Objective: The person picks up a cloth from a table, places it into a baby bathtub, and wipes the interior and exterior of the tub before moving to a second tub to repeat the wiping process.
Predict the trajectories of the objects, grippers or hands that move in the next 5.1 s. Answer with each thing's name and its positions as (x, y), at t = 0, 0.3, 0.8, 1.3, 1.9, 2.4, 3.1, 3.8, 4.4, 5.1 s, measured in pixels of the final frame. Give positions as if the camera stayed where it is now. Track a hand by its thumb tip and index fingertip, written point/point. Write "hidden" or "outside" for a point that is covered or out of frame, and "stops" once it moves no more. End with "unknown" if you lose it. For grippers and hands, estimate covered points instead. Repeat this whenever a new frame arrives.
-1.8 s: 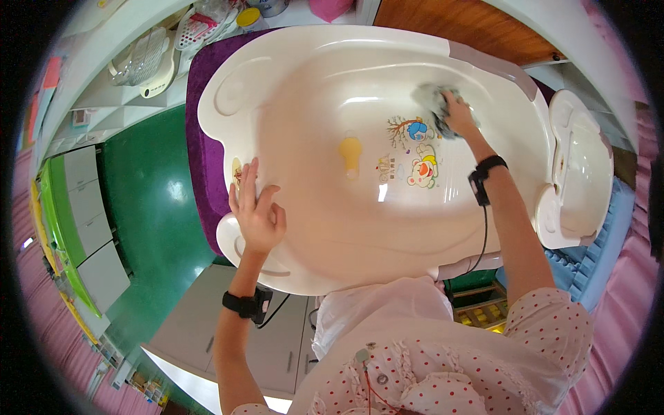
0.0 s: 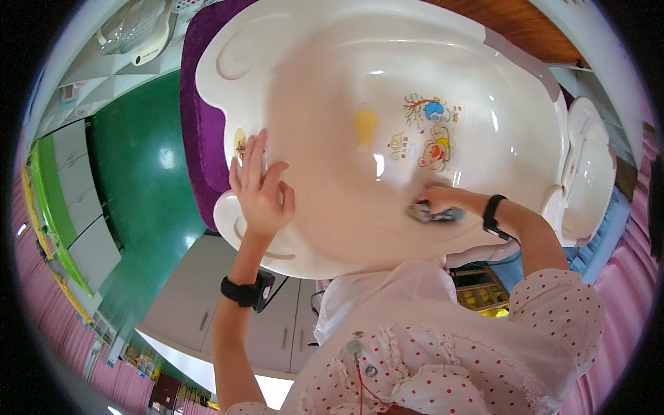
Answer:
grey-blue cleaning cloth: (433, 209) (505, 187) (492, 177) (344, 204) (357, 225) (357, 180) (357, 215) (304, 137) (471, 236) (317, 219)
left hand: (279, 184)/(284, 167) (279, 183)/(284, 167) (279, 183)/(282, 168) (277, 182)/(283, 169) (274, 182)/(280, 172) (270, 191)/(275, 178) (277, 181)/(283, 167) (283, 183)/(267, 146) (281, 181)/(283, 164) (272, 179)/(276, 166)
right hand: (430, 209)/(413, 206) (508, 202)/(494, 182) (483, 199)/(485, 172) (348, 212)/(330, 188) (368, 220)/(348, 224) (358, 183)/(349, 175) (371, 218)/(350, 221) (318, 161)/(293, 124) (495, 238)/(484, 235) (330, 231)/(308, 218)

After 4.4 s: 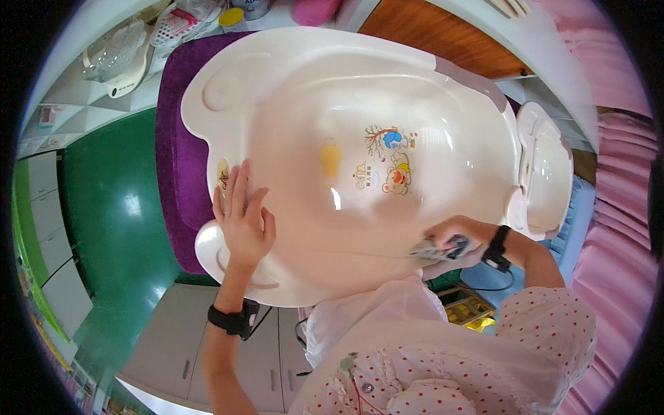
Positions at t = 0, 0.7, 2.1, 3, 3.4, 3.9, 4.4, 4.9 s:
grey-blue cleaning cloth: (441, 248) (293, 248) (376, 215) (454, 205) (436, 155) (425, 158) (377, 128) (333, 167)
left hand: (258, 209)/(260, 192) (250, 207)/(253, 194) (252, 202)/(257, 193) (331, 281)/(316, 249) (379, 269)/(364, 260) stops
right hand: (464, 245)/(453, 245) (306, 259)/(284, 247) (372, 230)/(362, 223) (458, 215)/(451, 201) (445, 152)/(445, 124) (421, 177)/(413, 157) (383, 141)/(371, 126) (345, 189)/(337, 183)

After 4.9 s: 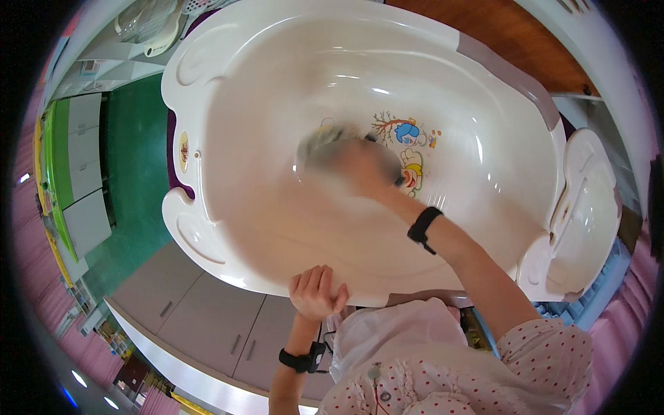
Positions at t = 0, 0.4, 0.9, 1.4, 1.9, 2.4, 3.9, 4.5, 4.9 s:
grey-blue cleaning cloth: (337, 154) (388, 187) (400, 158) (407, 152) (413, 132) (247, 134) (314, 269) (199, 120) (200, 200)
left hand: (342, 279)/(328, 267) (338, 277)/(327, 264) (336, 277)/(323, 265) (338, 279)/(327, 267) (339, 275)/(328, 264) (306, 284)/(308, 267) (284, 264)/(282, 243) (258, 278)/(239, 261) (184, 256)/(167, 248)
right hand: (346, 180)/(338, 171) (400, 168)/(387, 162) (389, 194)/(388, 142) (399, 190)/(385, 142) (407, 131)/(396, 112) (254, 166)/(245, 164) (291, 272)/(276, 247) (198, 160)/(189, 128) (212, 249)/(208, 239)

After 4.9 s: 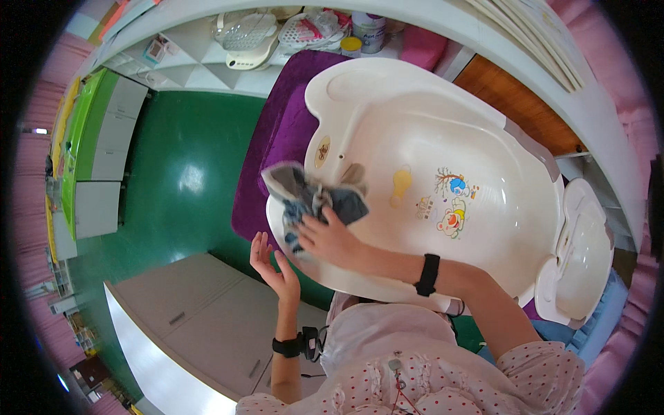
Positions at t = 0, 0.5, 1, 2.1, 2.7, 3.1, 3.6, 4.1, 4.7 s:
grey-blue cleaning cloth: (311, 202) (311, 237) (284, 183) (384, 93) (516, 294) (466, 331) (521, 337) (526, 342) (560, 336)
left hand: (275, 251)/(257, 238) (273, 249)/(265, 239) (269, 259)/(269, 248) (321, 222)/(297, 197) (318, 220)/(298, 193) (369, 272)/(363, 246) (416, 303)/(414, 288) (447, 315)/(449, 299) (513, 311)/(502, 300)
right hand: (309, 249)/(306, 240) (321, 252)/(309, 240) (276, 217)/(268, 206) (400, 70)/(396, 63) (514, 307)/(519, 295) (470, 340)/(471, 331) (531, 342)/(526, 337) (540, 345)/(537, 340) (574, 338)/(571, 337)

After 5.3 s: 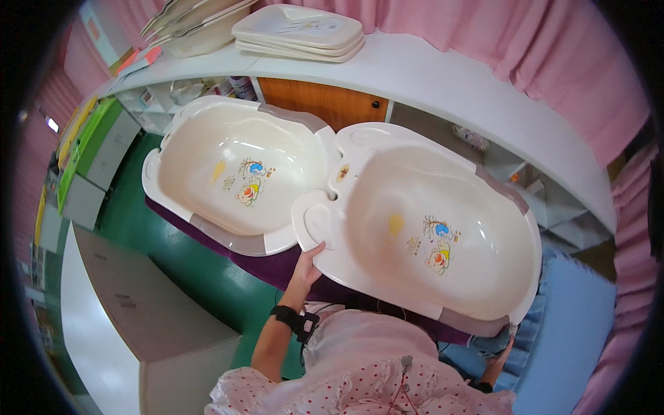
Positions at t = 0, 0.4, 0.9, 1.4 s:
grey-blue cleaning cloth: (491, 341) (488, 349) (501, 323) (426, 276)
white baby bathtub with cartoon print: (427, 233) (425, 228) (389, 178) (246, 141)
left hand: (327, 242)/(330, 233) (342, 255)/(346, 222) (252, 244)/(259, 203) (120, 230)/(126, 202)
right hand: (514, 339)/(505, 330) (522, 325)/(515, 317) (522, 293)/(515, 283) (449, 258)/(450, 246)

